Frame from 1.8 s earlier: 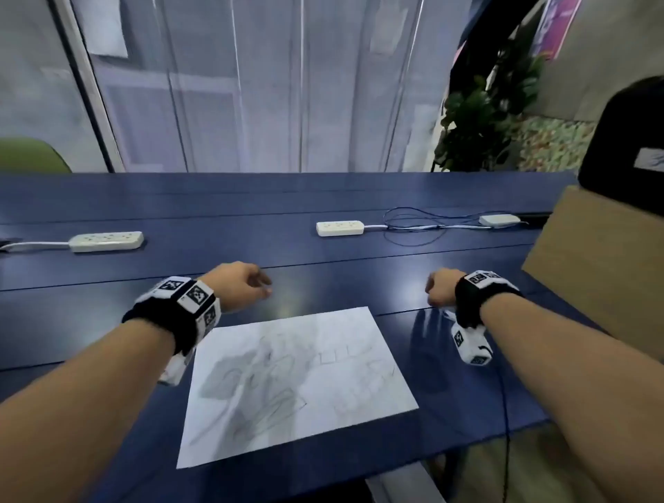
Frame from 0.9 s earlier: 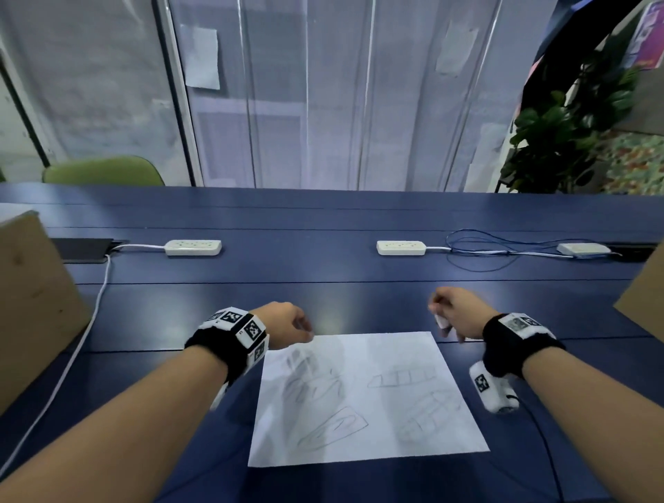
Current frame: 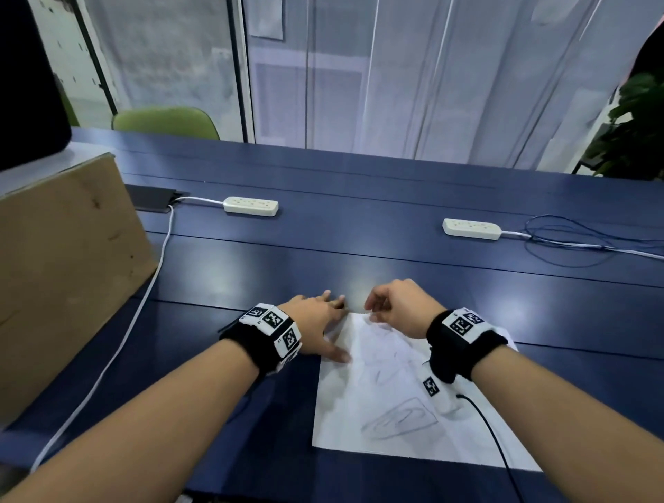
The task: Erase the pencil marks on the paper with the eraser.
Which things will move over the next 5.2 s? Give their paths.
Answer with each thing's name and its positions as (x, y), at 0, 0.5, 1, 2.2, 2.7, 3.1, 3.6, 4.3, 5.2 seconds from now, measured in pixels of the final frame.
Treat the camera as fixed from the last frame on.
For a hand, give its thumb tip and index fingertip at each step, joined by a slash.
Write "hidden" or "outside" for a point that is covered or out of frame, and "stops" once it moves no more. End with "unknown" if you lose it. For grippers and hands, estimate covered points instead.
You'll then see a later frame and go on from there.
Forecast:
small white eraser: (369, 315) (362, 320) (361, 333) (370, 359) (371, 334) (370, 345) (371, 332) (376, 365) (381, 365)
left hand: (348, 359)/(347, 307) (352, 377)/(347, 305) (351, 390)/(347, 305) stops
right hand: (372, 319)/(370, 312) (366, 328)/(362, 316) (369, 334)/(363, 336) (378, 357)/(369, 358) (380, 335)/(370, 333) (381, 343)/(371, 345) (380, 331)/(370, 331) (387, 367)/(378, 367) (392, 366)/(383, 365)

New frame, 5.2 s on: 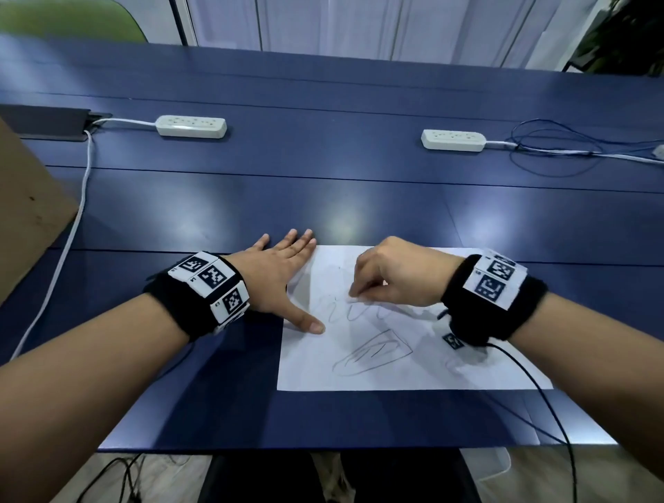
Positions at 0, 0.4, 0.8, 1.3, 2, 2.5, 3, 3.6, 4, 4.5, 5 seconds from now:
small white eraser: (353, 299) (354, 287) (353, 271) (354, 282) (360, 263) (363, 258) (366, 259) (371, 263) (374, 286) (370, 268) (368, 256)
left hand: (321, 329)/(314, 238) (322, 330)/(315, 238) (321, 330)/(314, 237) (320, 331)/(314, 238) (321, 330)/(314, 238) (321, 332)/(314, 239) (320, 332)/(314, 239) (348, 329)/(333, 237) (356, 341)/(349, 247) stops
right hand: (364, 298)/(355, 299) (365, 288)/(356, 289) (366, 269)/(354, 270) (367, 282)/(356, 283) (370, 263)/(360, 262) (373, 256)/(361, 256) (376, 257)/(366, 256) (380, 262)/(370, 262) (385, 285)/(372, 284) (382, 268)/(370, 268) (380, 252)/(369, 253)

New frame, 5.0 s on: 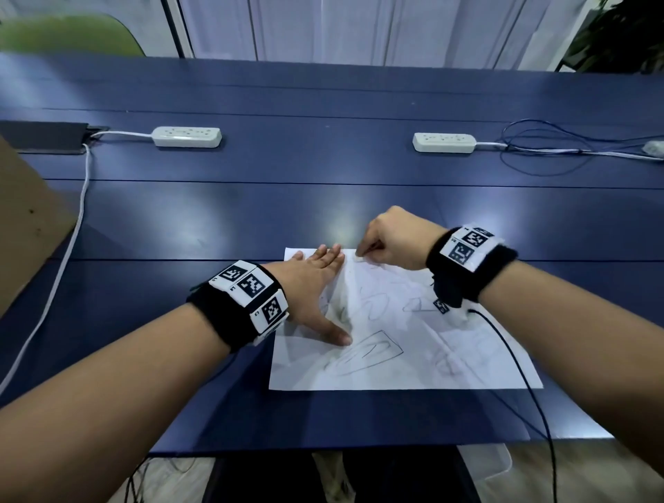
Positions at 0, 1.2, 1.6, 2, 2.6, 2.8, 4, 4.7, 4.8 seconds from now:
small white eraser: (360, 258) (364, 271) (366, 266) (369, 262) (378, 287) (377, 269) (378, 300) (380, 256) (381, 270)
right hand: (372, 255)/(360, 255) (375, 267)/(363, 269) (377, 262)/(365, 264) (379, 258)/(367, 258) (391, 287)/(380, 286) (389, 267)/(377, 268) (391, 300)/(380, 299) (392, 253)/(380, 255) (393, 266)/(381, 267)

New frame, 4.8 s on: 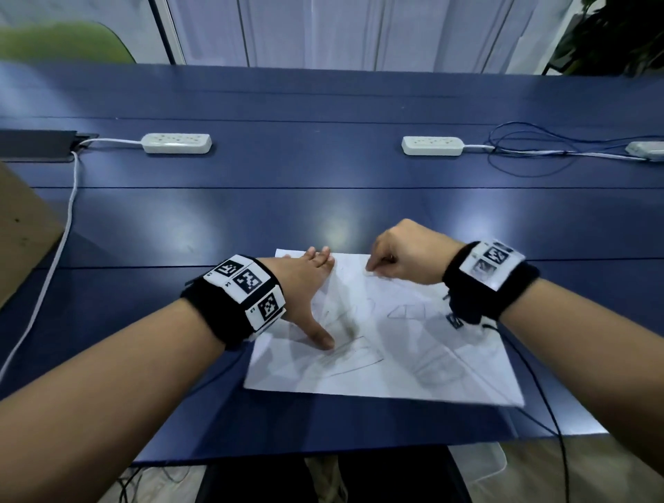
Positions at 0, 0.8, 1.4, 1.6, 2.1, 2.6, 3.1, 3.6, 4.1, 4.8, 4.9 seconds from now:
small white eraser: (370, 273) (367, 297) (373, 262) (374, 297) (379, 291) (381, 275) (386, 275) (393, 300) (403, 305) (404, 289) (399, 306)
left hand: (336, 342)/(331, 254) (368, 331)/(347, 254) stops
right hand: (382, 268)/(370, 270) (382, 297)/(369, 299) (384, 259)/(372, 261) (388, 295)/(374, 296) (390, 287)/(377, 288) (392, 271)/(379, 272) (396, 272)/(384, 273) (406, 298)/(393, 298) (415, 303)/(402, 303) (415, 286)/(403, 286) (412, 304)/(399, 305)

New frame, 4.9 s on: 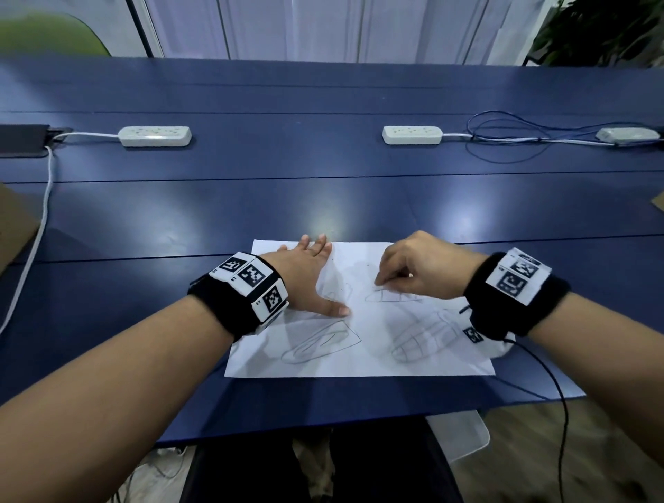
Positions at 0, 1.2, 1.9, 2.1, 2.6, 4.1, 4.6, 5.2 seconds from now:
small white eraser: (379, 287) (396, 251) (372, 255) (373, 285) (376, 285) (379, 250) (383, 265) (388, 284)
left hand: (348, 314)/(328, 241) (368, 304)/(349, 234) (380, 317)/(358, 242) stops
right hand: (391, 285)/(379, 286) (401, 252)/(394, 247) (381, 252)/(370, 251) (384, 284)/(373, 284) (386, 284)/(374, 283) (388, 247)/(377, 248) (395, 263)/(383, 263) (400, 283)/(387, 282)

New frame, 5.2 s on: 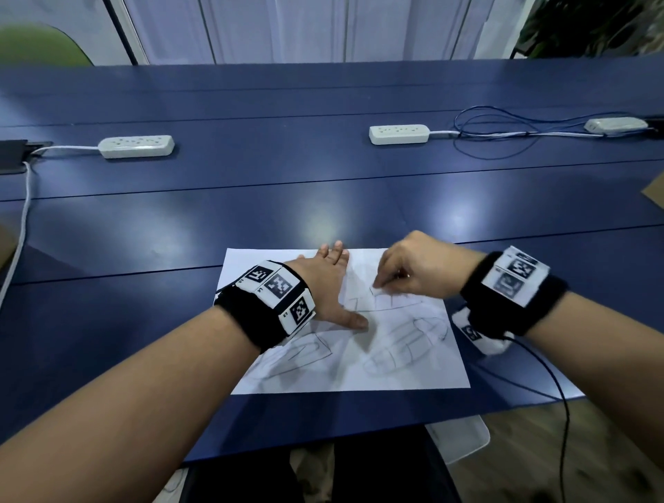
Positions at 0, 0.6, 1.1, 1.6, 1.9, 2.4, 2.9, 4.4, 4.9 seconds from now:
small white eraser: (377, 290) (373, 253) (388, 266) (377, 255) (383, 282) (382, 266) (381, 254) (391, 290) (397, 285)
left hand: (367, 326)/(344, 246) (368, 326)/(344, 246) (365, 328)/(362, 253) (376, 312)/(363, 252) (374, 314)/(360, 249) (375, 313)/(362, 248) stops
right hand: (388, 289)/(375, 288) (383, 247)/(372, 249) (397, 266)/(385, 265) (386, 252)/(375, 252) (393, 281)/(380, 281) (393, 264)/(380, 264) (391, 252)/(379, 252) (402, 289)/(389, 289) (406, 283)/(394, 283)

